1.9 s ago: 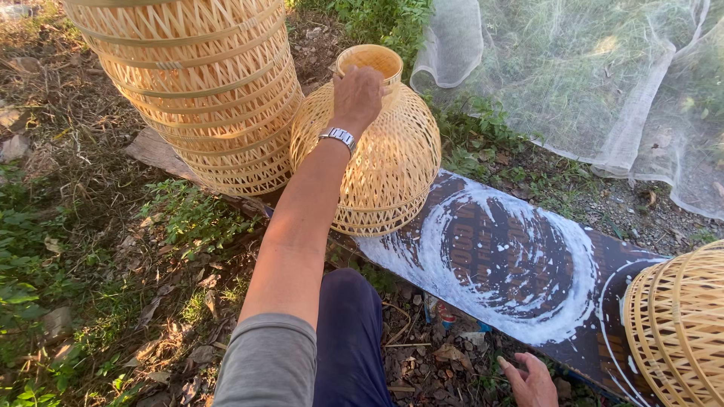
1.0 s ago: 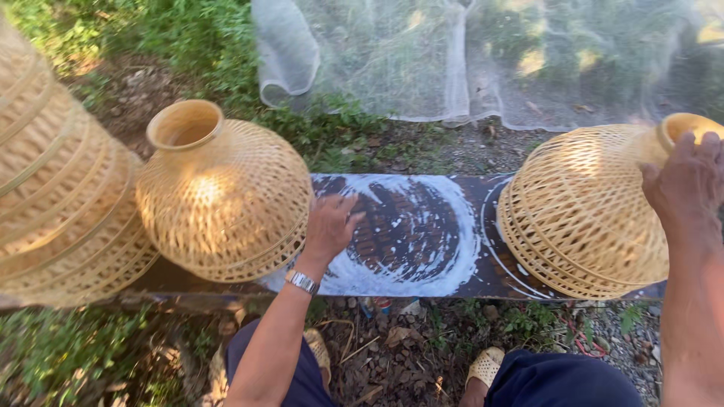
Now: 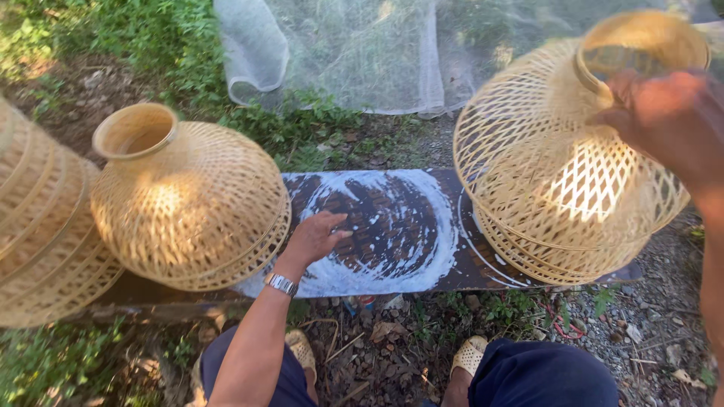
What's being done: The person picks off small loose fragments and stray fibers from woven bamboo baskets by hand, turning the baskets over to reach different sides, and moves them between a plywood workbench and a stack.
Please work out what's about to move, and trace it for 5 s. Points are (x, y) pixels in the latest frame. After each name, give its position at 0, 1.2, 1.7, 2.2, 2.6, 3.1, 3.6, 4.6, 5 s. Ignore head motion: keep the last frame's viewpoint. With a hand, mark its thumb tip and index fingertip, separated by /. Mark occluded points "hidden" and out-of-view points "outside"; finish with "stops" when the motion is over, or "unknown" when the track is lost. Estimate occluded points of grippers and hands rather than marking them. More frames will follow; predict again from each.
woven bamboo basket with narrow neck: (577, 147) (385, 203) (385, 204) (386, 206) (391, 206) (392, 207) (388, 215) stops
left hand: (347, 234)/(344, 216) (406, 183)/(403, 165) (402, 184)/(397, 177) (395, 187)/(393, 182) (403, 190)/(398, 186) (401, 189)/(398, 187) (392, 197)/(404, 193) (405, 190)/(401, 190) (402, 191)/(394, 196)
right hand: (595, 127)/(611, 90) (401, 265)/(406, 244) (397, 261)/(401, 246) (408, 269)/(412, 253) (405, 267)/(415, 249) (402, 267)/(411, 253) (416, 276)/(421, 255) (392, 286)/(396, 265) (411, 277)/(418, 260)

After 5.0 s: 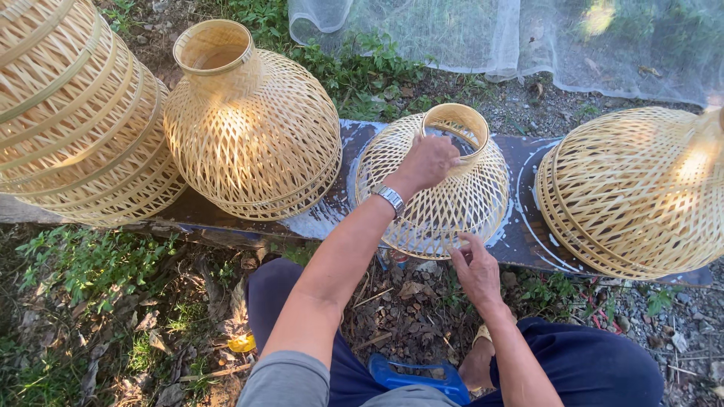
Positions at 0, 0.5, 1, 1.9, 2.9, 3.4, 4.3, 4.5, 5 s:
left hand: (460, 159)/(450, 164) (455, 157)/(450, 158) (456, 164)/(450, 159) (448, 157)/(458, 152) (455, 157)/(452, 152) (452, 159)/(448, 160) (456, 159)/(447, 162) (455, 160)/(446, 162) (456, 165)/(453, 156)
right hand: (450, 249)/(460, 234) (435, 243)/(445, 229) (441, 254)/(454, 237) (437, 265)/(440, 253) (431, 252)/(441, 234) (425, 250)/(432, 230) (446, 251)/(459, 234) (436, 249)/(448, 230) (441, 249)/(451, 231)

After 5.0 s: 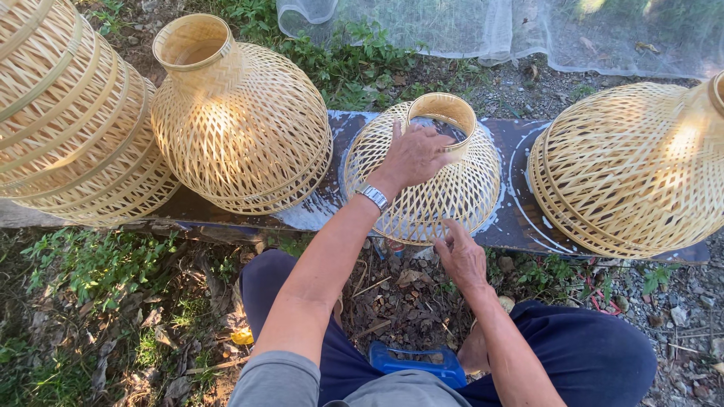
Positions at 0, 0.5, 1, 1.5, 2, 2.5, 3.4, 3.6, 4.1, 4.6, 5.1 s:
left hand: (448, 156)/(445, 148) (448, 151)/(448, 147) (454, 149)/(451, 146) (450, 147)/(446, 148) (444, 155)/(444, 143) (437, 154)/(440, 144) (414, 145)/(428, 141) (400, 155)/(409, 117) (421, 170)/(414, 132) (432, 149)/(436, 133) (440, 150)/(439, 143)
right hand: (437, 241)/(447, 223) (436, 239)/(445, 223) (442, 241)/(453, 222) (439, 234)/(448, 217) (436, 256)/(443, 244) (439, 250)/(447, 234) (470, 237)/(479, 227) (465, 236)/(476, 226) (463, 230)/(476, 216) (444, 244)/(449, 222) (429, 235)/(435, 215)

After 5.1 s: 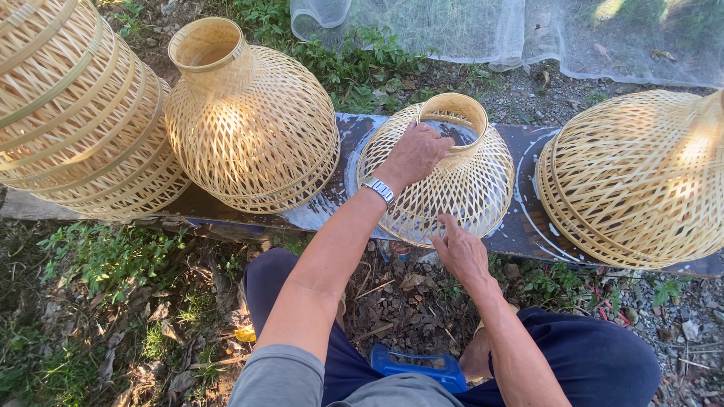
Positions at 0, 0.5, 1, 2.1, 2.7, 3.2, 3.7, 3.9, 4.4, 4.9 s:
woven bamboo basket with narrow neck: (437, 171) (436, 172) (442, 174) (446, 179) (452, 195) (429, 91) (258, 94) (208, 95) (213, 112) (216, 116)
left hand: (448, 154)/(447, 147) (454, 160)/(459, 143) (431, 129)/(433, 117) (393, 125)/(396, 107) (406, 130)/(408, 112) (406, 19)/(407, 0) unknown
right hand: (434, 239)/(441, 219) (433, 243)/(440, 223) (509, 235)/(536, 221) (551, 234)/(508, 197) (525, 248)/(508, 202) (478, 244)/(468, 240) (450, 250)/(446, 247) (446, 252)/(445, 250) (438, 253)/(442, 253) (438, 252)/(445, 249)

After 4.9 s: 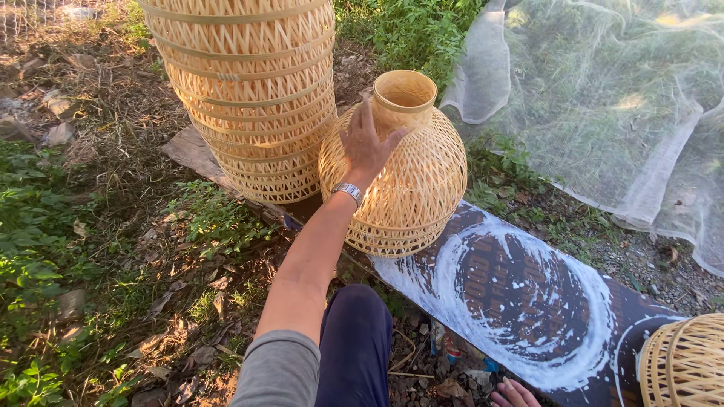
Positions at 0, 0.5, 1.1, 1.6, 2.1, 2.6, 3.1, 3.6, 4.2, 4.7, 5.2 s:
woven bamboo basket with narrow neck: (394, 162) (417, 154) stops
woven bamboo basket with narrow neck: (696, 371) (696, 371) outside outside outside (557, 292) (559, 290) (550, 287) (549, 287) (538, 284) (538, 286)
left hand: (407, 131)/(366, 95) (414, 122)/(394, 82) (511, 293)/(526, 265) (501, 293)/(514, 267) (499, 282)/(513, 256) (489, 257)/(497, 229) (510, 261)/(517, 238) (595, 282)/(601, 267) (591, 281)/(579, 277) (561, 265)/(577, 272) (568, 274)/(569, 274)
right hand: (505, 376)/(510, 376) (504, 378)/(506, 375) outside outside outside (594, 280)/(592, 278) (572, 365)/(583, 361) (513, 342)/(535, 328) (513, 336)/(532, 328) (523, 374)/(534, 369) (513, 357)/(531, 342)

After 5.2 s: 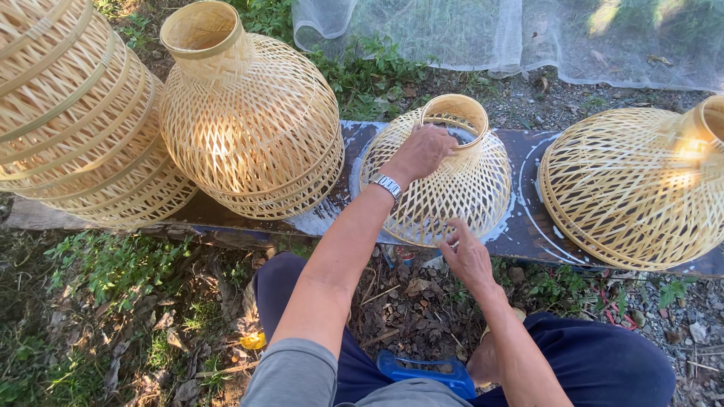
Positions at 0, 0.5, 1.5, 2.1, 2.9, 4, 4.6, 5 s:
left hand: (450, 149)/(452, 148) (450, 151)/(452, 147) (460, 154)/(460, 153) (456, 154)/(461, 155) (440, 152)/(447, 150) (443, 154)/(447, 147) (443, 165)/(448, 142) (438, 162)/(445, 150)
right hand: (443, 243)/(451, 222) (433, 232)/(442, 217) (445, 242)/(456, 224) (438, 243)/(446, 224) (446, 234)/(447, 224) (428, 226)/(432, 224) (450, 244)/(453, 239) (458, 264)/(463, 260)

